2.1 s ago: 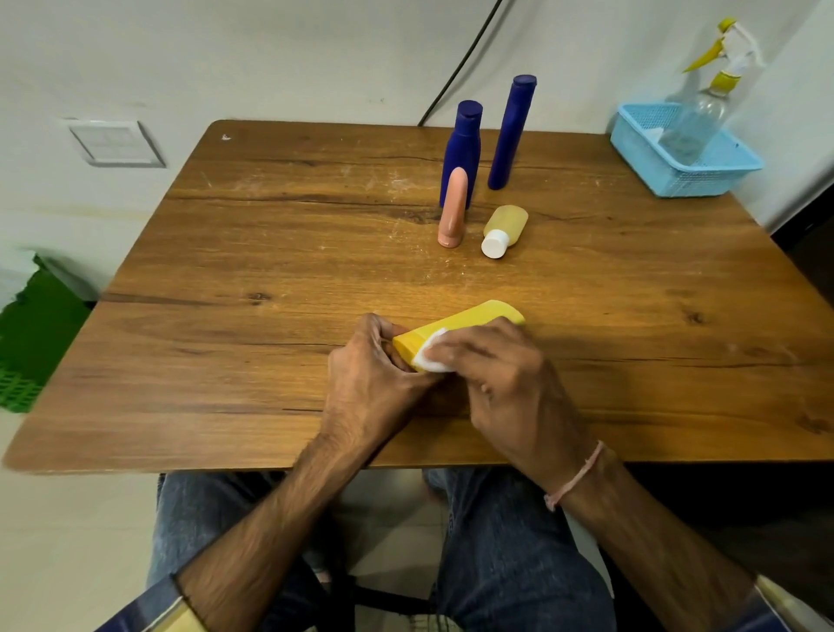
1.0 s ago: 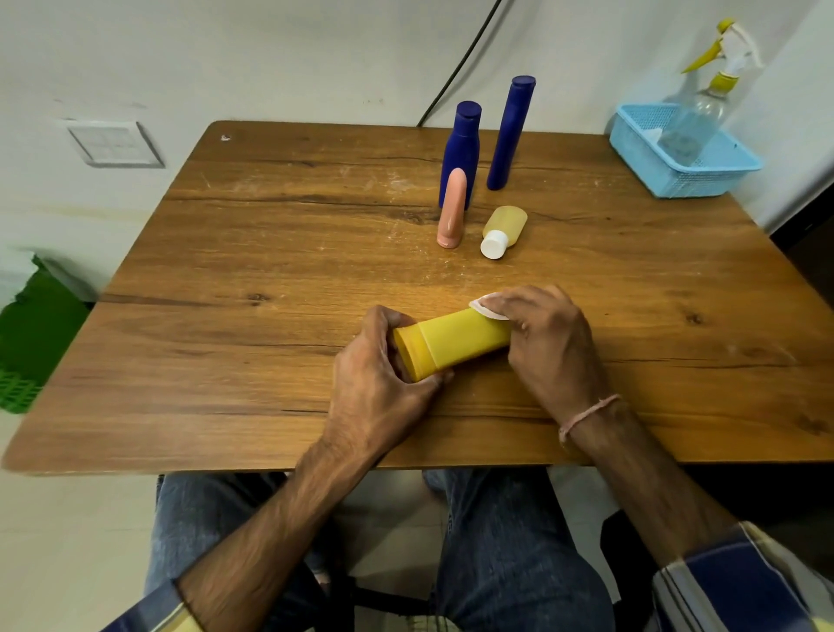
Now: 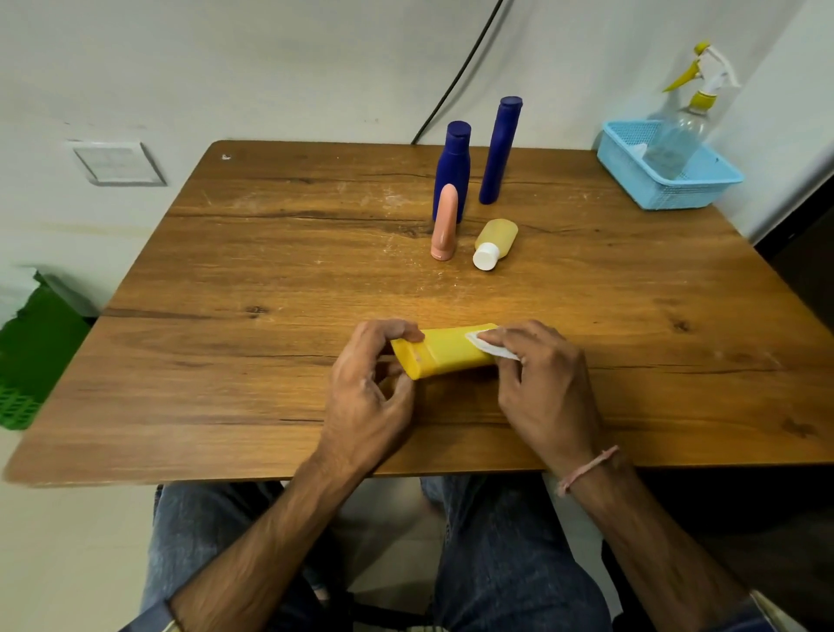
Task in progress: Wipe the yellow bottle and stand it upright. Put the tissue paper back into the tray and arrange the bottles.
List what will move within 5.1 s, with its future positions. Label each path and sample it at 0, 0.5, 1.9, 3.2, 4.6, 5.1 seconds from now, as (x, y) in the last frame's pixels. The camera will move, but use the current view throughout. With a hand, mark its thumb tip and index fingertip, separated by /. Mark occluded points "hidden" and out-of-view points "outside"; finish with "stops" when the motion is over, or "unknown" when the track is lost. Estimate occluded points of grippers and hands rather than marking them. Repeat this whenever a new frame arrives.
tall yellow bottle: (447, 349) (450, 353) (392, 193) stops
white tissue paper: (489, 345) (501, 336) (482, 306) (473, 306) (677, 174) hidden
left hand: (412, 375)/(417, 335) (440, 385)/(410, 326) (425, 168)/(400, 138) (471, 307)/(461, 306) (671, 165)/(659, 172) (665, 172)/(663, 153)
right hand: (512, 356)/(481, 333) (527, 350)/(499, 319) (487, 303)/(479, 289) (473, 304)/(474, 284) (683, 166)/(677, 166) (664, 157)/(659, 159)

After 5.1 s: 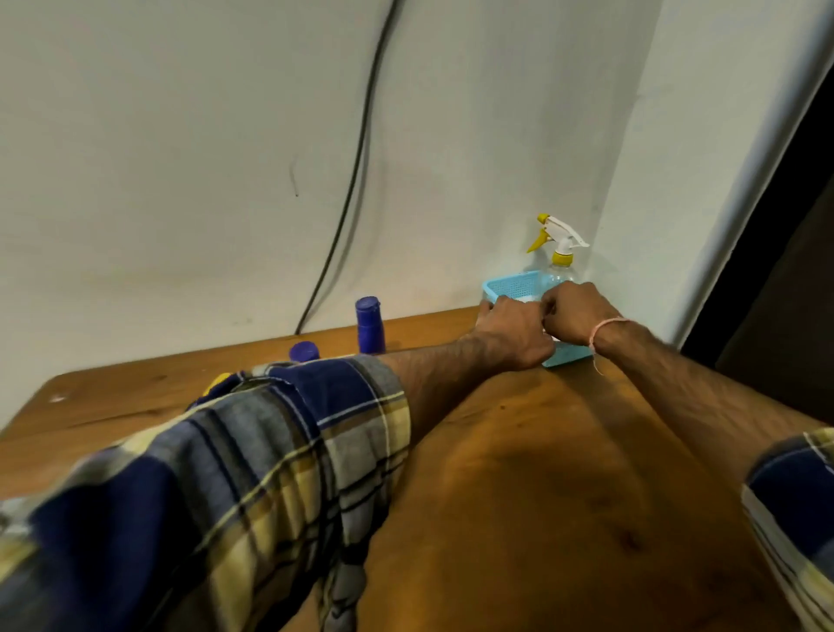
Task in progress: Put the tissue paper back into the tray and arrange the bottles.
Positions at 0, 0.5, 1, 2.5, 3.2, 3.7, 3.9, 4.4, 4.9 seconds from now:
tall yellow bottle: (219, 381) (219, 381) (219, 381) (219, 381) (238, 434) (252, 359) (273, 329) (279, 320) (279, 317)
shorter blue bottle: (304, 352) (304, 352) (306, 393) (311, 316) stops
taller blue bottle: (370, 328) (370, 328) (374, 341) (342, 308) stops
left hand: (546, 343)/(539, 319) (371, 339)/(368, 310) (302, 371)/(317, 341) (311, 342)/(312, 313) (244, 503)/(259, 411) (289, 393)/(256, 361) (300, 362)/(268, 336) (307, 355)/(267, 325) (313, 522)/(313, 433)
right hand: (543, 319)/(540, 320) (395, 350)/(411, 316) (347, 371)/(378, 345) (342, 338)/(353, 311) (345, 441)/(324, 392) (394, 430)/(353, 428) (404, 433)/(361, 432) (397, 432)/(365, 418) (352, 454)/(400, 414)

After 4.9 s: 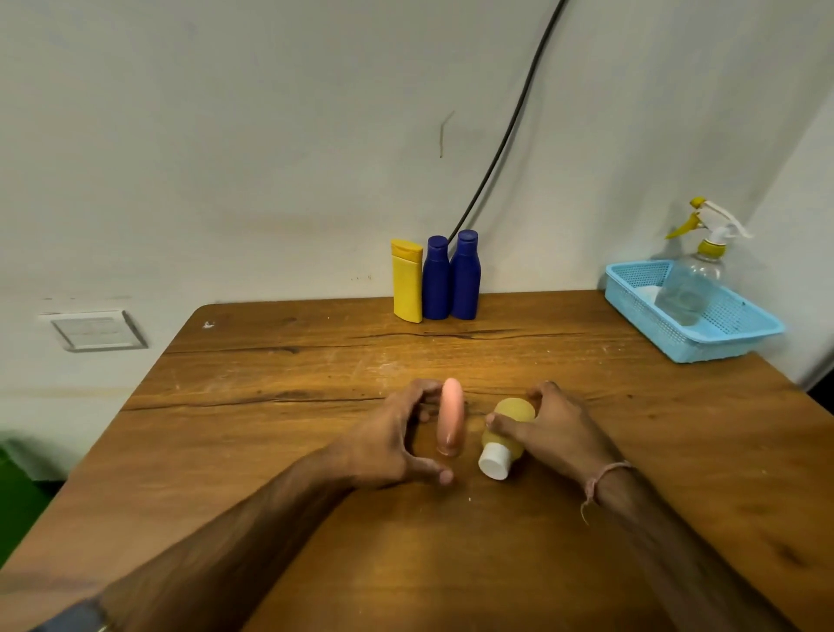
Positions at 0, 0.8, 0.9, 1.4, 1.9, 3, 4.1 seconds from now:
small pink bottle: (451, 417) (353, 307) (351, 302) (350, 296) (361, 297) stops
small pale yellow bottle with white cap: (506, 435) (392, 323) (387, 315) (381, 296) (386, 297) stops
left hand: (453, 472)/(447, 390) (374, 333)/(348, 312) (370, 328)/(344, 309) (367, 330)/(344, 306) (377, 330)/(354, 308) (389, 312)/(362, 284) (393, 304)/(362, 286)
right hand: (485, 415)/(526, 386) (379, 344)/(406, 321) (375, 338)/(401, 324) (369, 318)/(391, 323) (376, 321)/(396, 323) (384, 320)/(397, 320) (387, 323)/(402, 320)

